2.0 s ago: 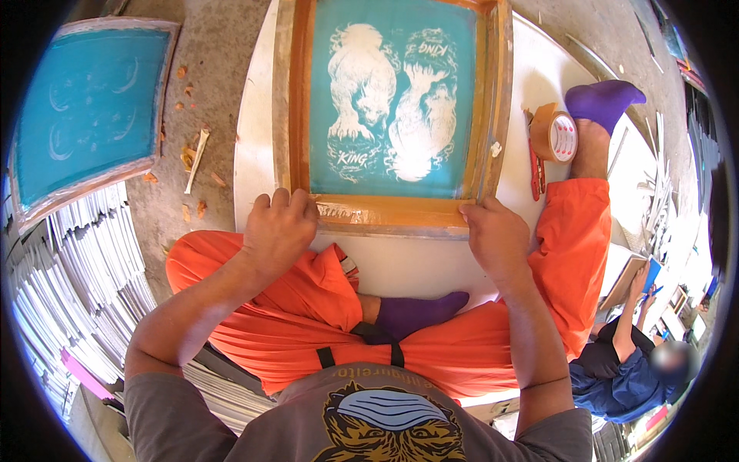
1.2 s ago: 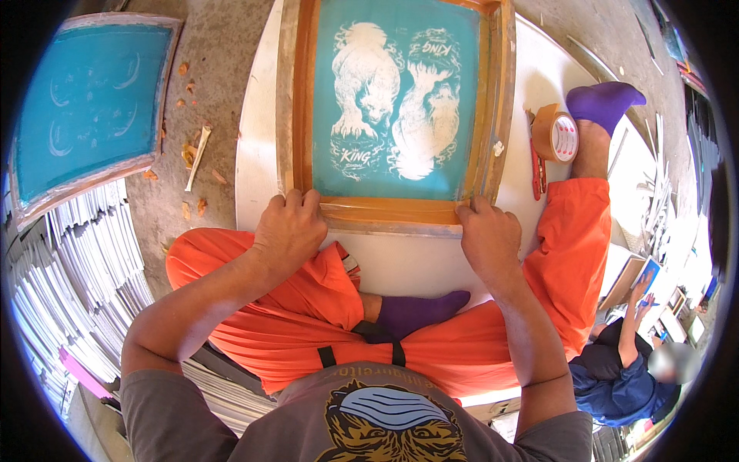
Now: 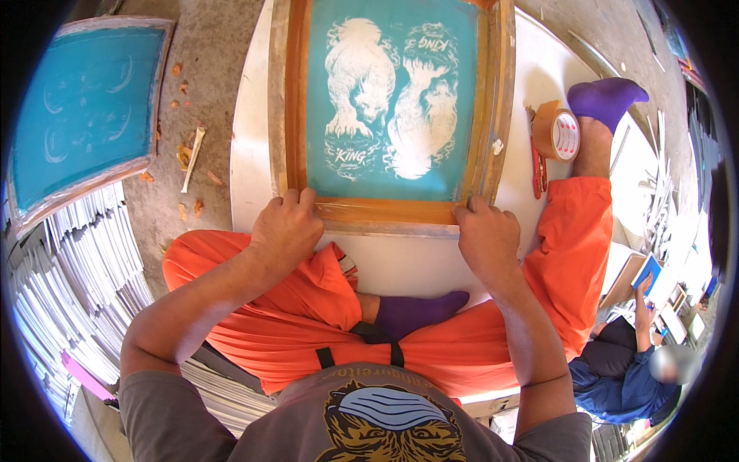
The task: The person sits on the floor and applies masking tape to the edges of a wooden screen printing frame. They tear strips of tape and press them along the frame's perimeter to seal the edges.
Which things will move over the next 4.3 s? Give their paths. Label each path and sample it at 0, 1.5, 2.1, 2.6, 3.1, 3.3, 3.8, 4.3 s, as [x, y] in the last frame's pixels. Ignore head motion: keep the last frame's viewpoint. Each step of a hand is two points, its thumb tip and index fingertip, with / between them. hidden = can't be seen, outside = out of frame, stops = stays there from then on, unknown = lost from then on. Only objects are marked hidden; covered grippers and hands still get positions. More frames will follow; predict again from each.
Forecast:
left hand: [302, 224]/[298, 219] [303, 218]/[301, 215] [303, 197]/[303, 194] [281, 192]/[286, 170] [294, 209]/[282, 215] stops
right hand: [470, 223]/[462, 215] [467, 216]/[466, 218] [464, 200]/[463, 204] [424, 233]/[426, 205] [339, 234]/[336, 203] stops

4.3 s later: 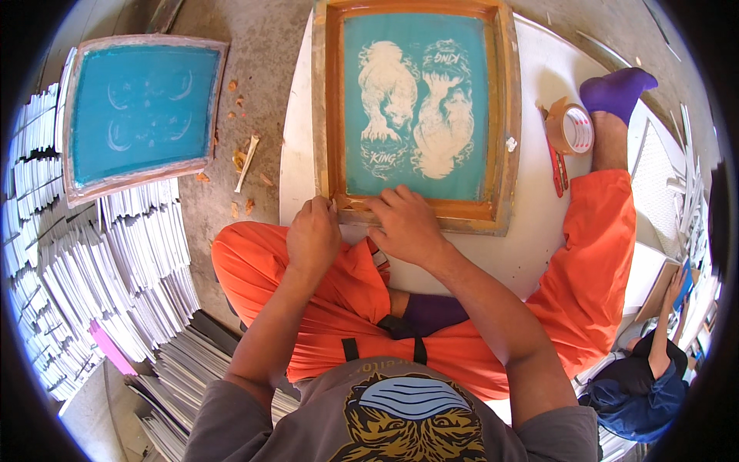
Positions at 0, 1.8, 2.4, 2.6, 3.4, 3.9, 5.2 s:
left hand: [334, 206]/[326, 209] [328, 201]/[322, 202] [319, 196]/[315, 197] [319, 196]/[315, 196] [332, 225]/[319, 180] [318, 228]/[321, 182] [319, 215]/[335, 190]
right hand: [375, 230]/[371, 204] [358, 224]/[346, 196] [346, 234]/[343, 208] [344, 232]/[342, 207] [357, 230]/[353, 204] [335, 231]/[340, 210] [372, 226]/[364, 205]

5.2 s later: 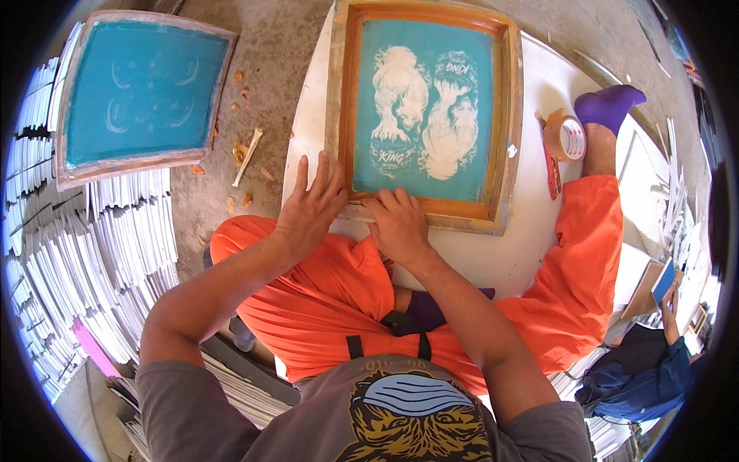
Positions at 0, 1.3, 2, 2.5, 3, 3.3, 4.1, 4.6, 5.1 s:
left hand: [322, 211]/[339, 187] [338, 231]/[359, 200] [353, 223]/[360, 199] [351, 222]/[359, 200] [380, 229]/[381, 203] [407, 232]/[406, 208] [443, 239]/[437, 216] [459, 244]/[454, 216] [481, 251]/[484, 217]
right hand: [374, 223]/[368, 203] [404, 226]/[412, 199] [367, 234]/[371, 205] [383, 230]/[387, 206] [466, 207]/[480, 185] [494, 210]/[494, 199] [495, 190]/[506, 177] [489, 188]/[505, 171] [487, 187]/[503, 170]

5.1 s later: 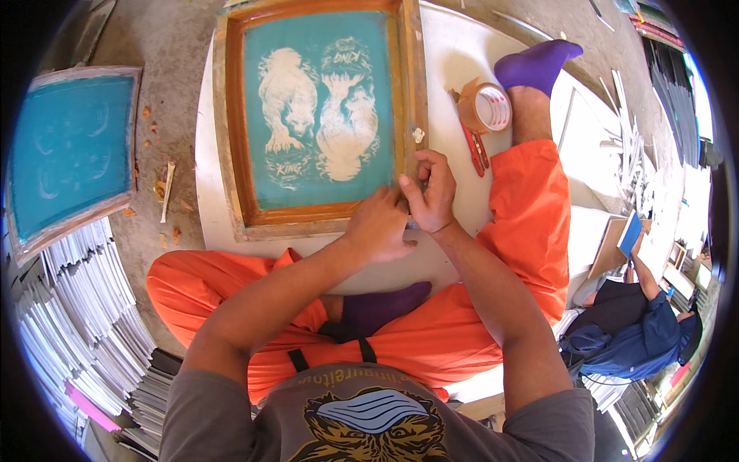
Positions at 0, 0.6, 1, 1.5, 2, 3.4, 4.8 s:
left hand: [410, 244]/[407, 208] [338, 235]/[334, 211] [338, 231]/[329, 212] [337, 227]/[339, 207] [339, 227]/[331, 211] [308, 229]/[285, 205] [289, 225]/[270, 213]
right hand: [401, 177]/[417, 155] [367, 206]/[365, 205] [354, 198]/[358, 198] [391, 201]/[388, 199] [399, 224]/[397, 219] [371, 197]/[382, 182] [308, 225]/[305, 206]

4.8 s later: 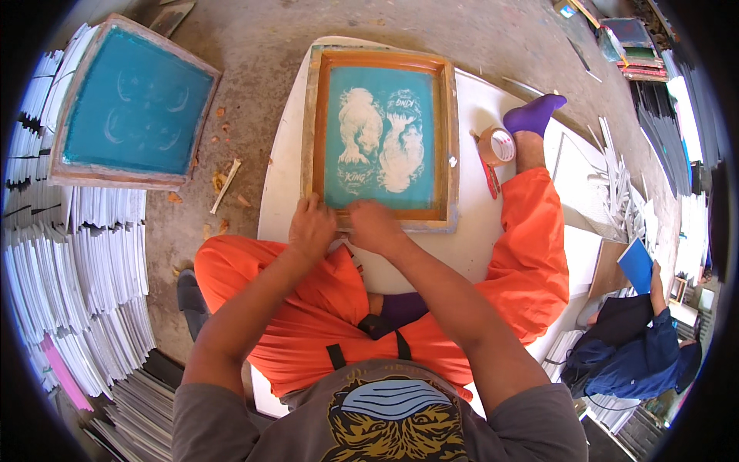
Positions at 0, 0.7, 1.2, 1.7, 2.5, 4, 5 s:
left hand: [337, 233]/[323, 219] [339, 235]/[320, 219] [295, 195]/[290, 210] [307, 196]/[299, 212] [304, 195]/[300, 216] [318, 211]/[295, 219] [320, 208]/[299, 219]
right hand: [356, 233]/[355, 217] [418, 234]/[422, 216] [391, 240]/[395, 216] [307, 243]/[316, 218] [323, 243]/[328, 211] [332, 242]/[333, 218] [343, 237]/[336, 216]

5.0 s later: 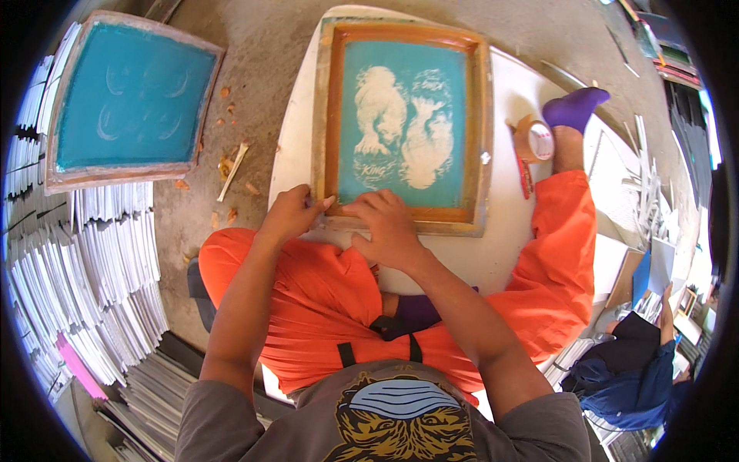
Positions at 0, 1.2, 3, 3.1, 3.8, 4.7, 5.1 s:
brown tape roll: [533, 140] [523, 144] [470, 256] [471, 256] [486, 257] [519, 231] [512, 232]
left hand: [333, 200]/[310, 210] [427, 206]/[408, 206] [438, 215]/[434, 211] [436, 215]/[432, 212] [386, 214]/[383, 216] [315, 201]/[313, 199] [321, 201]/[319, 203]
right hand: [358, 234]/[351, 211] [517, 163]/[524, 154] [455, 282]/[476, 243] [455, 280]/[477, 241] [470, 264]/[481, 226] [498, 246]/[511, 211] [496, 243]/[501, 211]

